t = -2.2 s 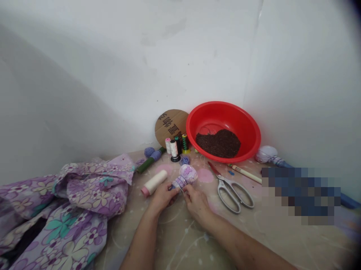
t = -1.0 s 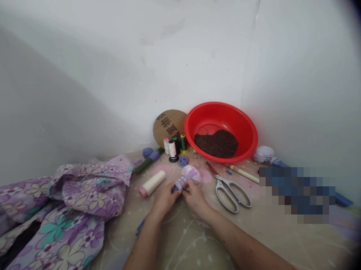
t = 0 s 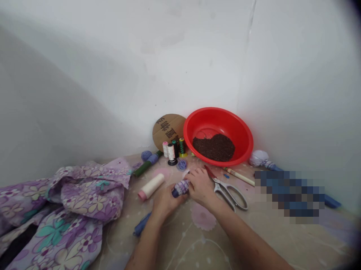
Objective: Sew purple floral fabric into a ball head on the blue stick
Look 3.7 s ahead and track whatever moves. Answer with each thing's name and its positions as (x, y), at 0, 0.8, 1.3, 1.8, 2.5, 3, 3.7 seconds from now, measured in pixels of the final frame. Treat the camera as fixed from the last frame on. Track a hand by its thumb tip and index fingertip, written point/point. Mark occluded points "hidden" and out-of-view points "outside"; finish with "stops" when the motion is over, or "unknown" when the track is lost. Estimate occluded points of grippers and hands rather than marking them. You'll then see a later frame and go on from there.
sewing needle with thread: hidden hidden (179, 162) (195, 144) (195, 152) (196, 157) (182, 166)
right hand: (189, 184)/(185, 181) (177, 182)/(178, 185) (181, 162)/(182, 165) (196, 147)/(194, 147) (179, 179)/(181, 182) (198, 155)/(197, 155) (182, 167)/(184, 172)

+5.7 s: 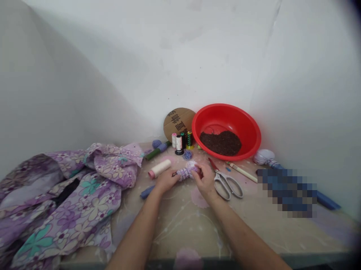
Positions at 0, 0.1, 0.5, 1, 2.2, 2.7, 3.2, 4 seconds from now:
sewing needle with thread: hidden hidden hidden hidden hidden hidden (189, 197) (186, 182)
right hand: (194, 172)/(195, 166) (195, 174)/(194, 169) (196, 175)/(195, 170) (197, 174)/(196, 171) (195, 176)/(190, 173) (190, 185)/(186, 184) (191, 196)/(189, 198) (188, 184)/(187, 190)

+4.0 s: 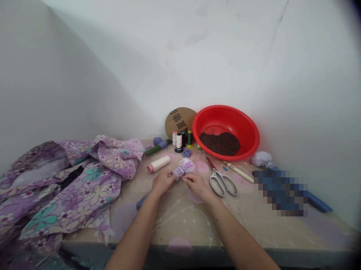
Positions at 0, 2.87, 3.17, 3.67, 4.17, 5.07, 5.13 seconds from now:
right hand: (184, 179)/(183, 184) (181, 180)/(180, 181) (182, 181)/(181, 180) (183, 182)/(182, 175) (188, 174)/(186, 172) (179, 171)/(180, 174) (179, 170)/(179, 173)

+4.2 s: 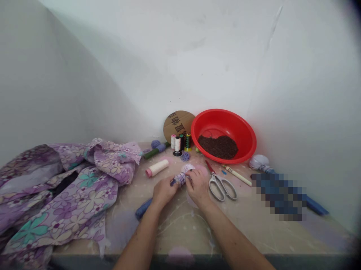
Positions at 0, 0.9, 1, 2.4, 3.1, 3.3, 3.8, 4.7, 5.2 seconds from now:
sewing needle with thread: hidden hidden hidden hidden (198, 151) (196, 153) (191, 159) (195, 151) (195, 150)
right hand: (188, 178)/(185, 176) (178, 175)/(179, 178) (178, 174)/(179, 177) (180, 175)/(182, 177) (200, 155)/(199, 151) (185, 174)/(184, 172) (191, 160)/(191, 164) (195, 151)/(196, 156) (194, 152)/(195, 157)

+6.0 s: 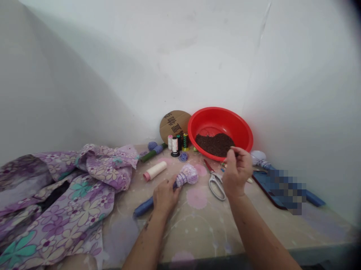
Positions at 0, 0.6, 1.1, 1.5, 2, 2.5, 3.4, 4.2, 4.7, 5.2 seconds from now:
sewing needle with thread: (230, 149) (198, 170) (181, 181) (181, 182) (181, 183) (181, 183) (180, 183) hidden hidden hidden
left hand: (179, 187)/(176, 175) (176, 178)/(174, 177) stops
right hand: (231, 152)/(229, 150) (187, 176)/(182, 175) (184, 185)/(179, 181) (184, 187)/(179, 181) (185, 188)/(180, 182) (184, 187)/(180, 182) (186, 188)/(180, 182) (184, 187)/(180, 181) (183, 186)/(181, 184) (182, 185)/(181, 183)

